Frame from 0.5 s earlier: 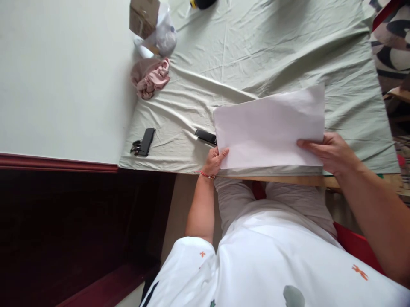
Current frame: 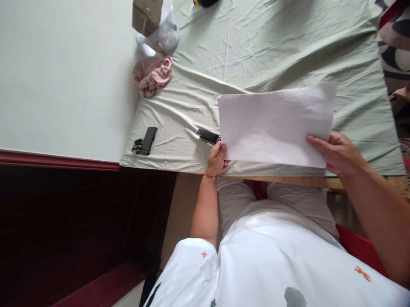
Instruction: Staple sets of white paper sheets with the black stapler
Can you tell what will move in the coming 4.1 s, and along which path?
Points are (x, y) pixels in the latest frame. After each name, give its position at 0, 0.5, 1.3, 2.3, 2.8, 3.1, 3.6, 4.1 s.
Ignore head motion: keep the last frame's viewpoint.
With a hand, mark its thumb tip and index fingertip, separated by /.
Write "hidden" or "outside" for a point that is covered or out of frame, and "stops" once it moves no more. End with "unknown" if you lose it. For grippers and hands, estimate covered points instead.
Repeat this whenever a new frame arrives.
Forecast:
left hand: (228, 143)/(227, 148) (213, 147)/(211, 146) (211, 152)/(216, 135) (214, 150)/(202, 133) (212, 148)/(207, 144) (212, 146)/(219, 151) (222, 147)/(220, 154) (222, 147)/(220, 155)
right hand: (305, 139)/(304, 140) (294, 141)/(298, 143) (283, 142)/(284, 147) (295, 143)/(303, 154) (295, 146)/(311, 160) (302, 144)/(309, 158) (301, 141)/(296, 139) (304, 138)/(300, 137)

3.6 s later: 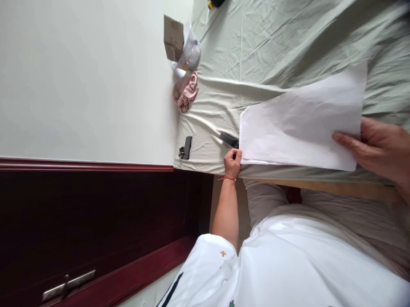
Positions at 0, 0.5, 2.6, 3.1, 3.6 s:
stack of white paper sheets: (300, 126) (306, 121) (305, 116) (301, 121) (299, 125)
left hand: (240, 150)/(240, 156) (240, 150)/(240, 157) (240, 149)/(242, 154) (242, 154)/(237, 147) (246, 158)/(241, 151)
right hand: (333, 137)/(331, 132) (340, 132)/(337, 129) (344, 128)/(338, 122) (340, 147)/(340, 132) (329, 148)/(331, 142)

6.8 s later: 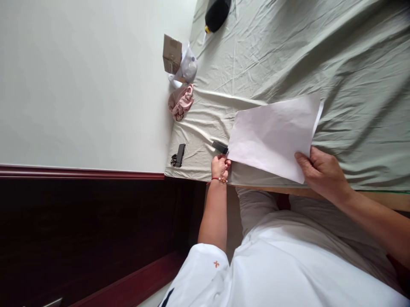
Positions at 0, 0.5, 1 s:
left hand: (228, 155)/(223, 156) (228, 156)/(222, 153) (218, 161)/(217, 146)
right hand: (295, 154)/(301, 163) (295, 153)/(294, 158) (296, 152)/(293, 155)

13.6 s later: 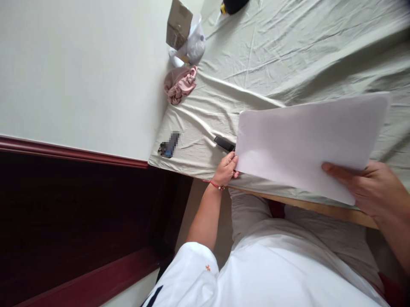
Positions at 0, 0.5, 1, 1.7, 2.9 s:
stack of white paper sheets: (302, 145) (299, 151) (296, 149) (295, 148) (287, 154)
left hand: (242, 155)/(241, 158) (238, 158)/(232, 158) (222, 157)/(222, 150) (223, 160)/(234, 147) (233, 157)/(230, 162)
right hand: (322, 167)/(326, 165) (314, 169)/(320, 171) (309, 167)/(309, 170) (305, 168)/(306, 174) unknown

